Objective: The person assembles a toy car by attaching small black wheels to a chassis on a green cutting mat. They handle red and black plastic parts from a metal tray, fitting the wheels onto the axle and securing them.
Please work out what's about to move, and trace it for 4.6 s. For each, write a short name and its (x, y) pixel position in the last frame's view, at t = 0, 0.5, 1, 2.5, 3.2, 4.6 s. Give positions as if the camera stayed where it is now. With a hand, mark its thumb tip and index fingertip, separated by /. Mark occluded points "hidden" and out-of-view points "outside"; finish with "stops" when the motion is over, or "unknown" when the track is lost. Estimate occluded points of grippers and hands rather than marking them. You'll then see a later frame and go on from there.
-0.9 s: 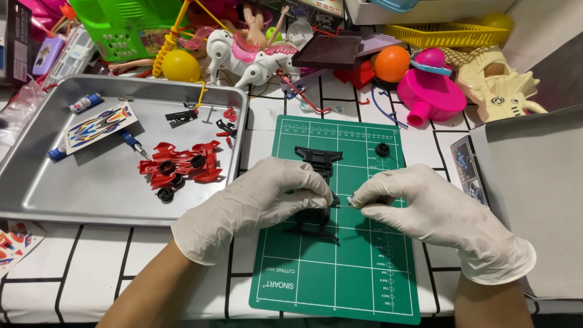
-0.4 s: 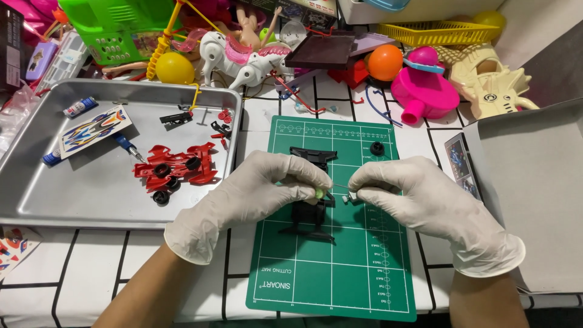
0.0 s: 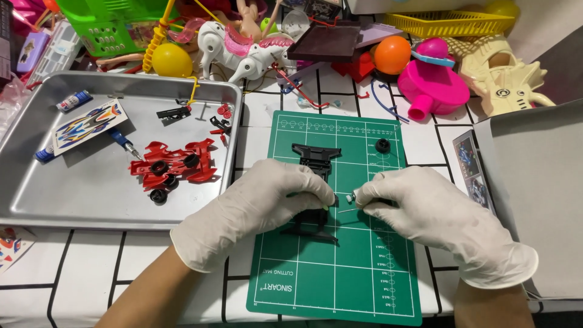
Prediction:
black toy car chassis: (313, 190) (316, 187) (316, 187) (312, 180) (309, 173) (311, 169)
thin metal axle: (347, 210) (343, 220) (339, 219) (330, 207) stops
small silver motor with blue cap: (353, 197) (353, 197) (353, 197) (350, 184) (348, 174) (342, 165)
left hand: (323, 205)/(331, 201) (314, 214)/(321, 218) (313, 209)/(321, 214) (314, 219)/(308, 209) (316, 209)/(314, 199) (319, 207)/(318, 195)
right hand: (365, 213)/(354, 207) (361, 221)/(365, 228) (361, 220)/(364, 228) (345, 202)/(347, 208) (348, 193)/(344, 199) (371, 203)/(349, 198)

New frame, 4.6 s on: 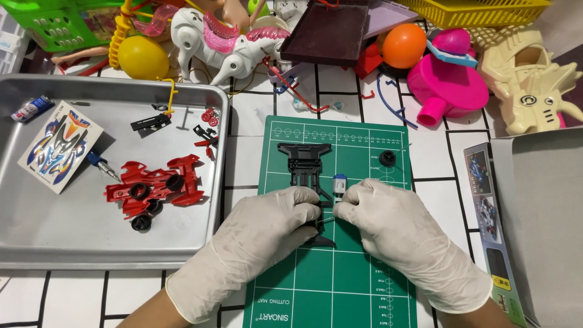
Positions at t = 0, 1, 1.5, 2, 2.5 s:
thin metal axle: (327, 220) (323, 222) (320, 222) (326, 215) (327, 194)
right hand: (369, 220)/(346, 215) (346, 213)/(348, 224) (344, 213)/(345, 226) (367, 220)/(344, 209) (352, 209)/(341, 208)

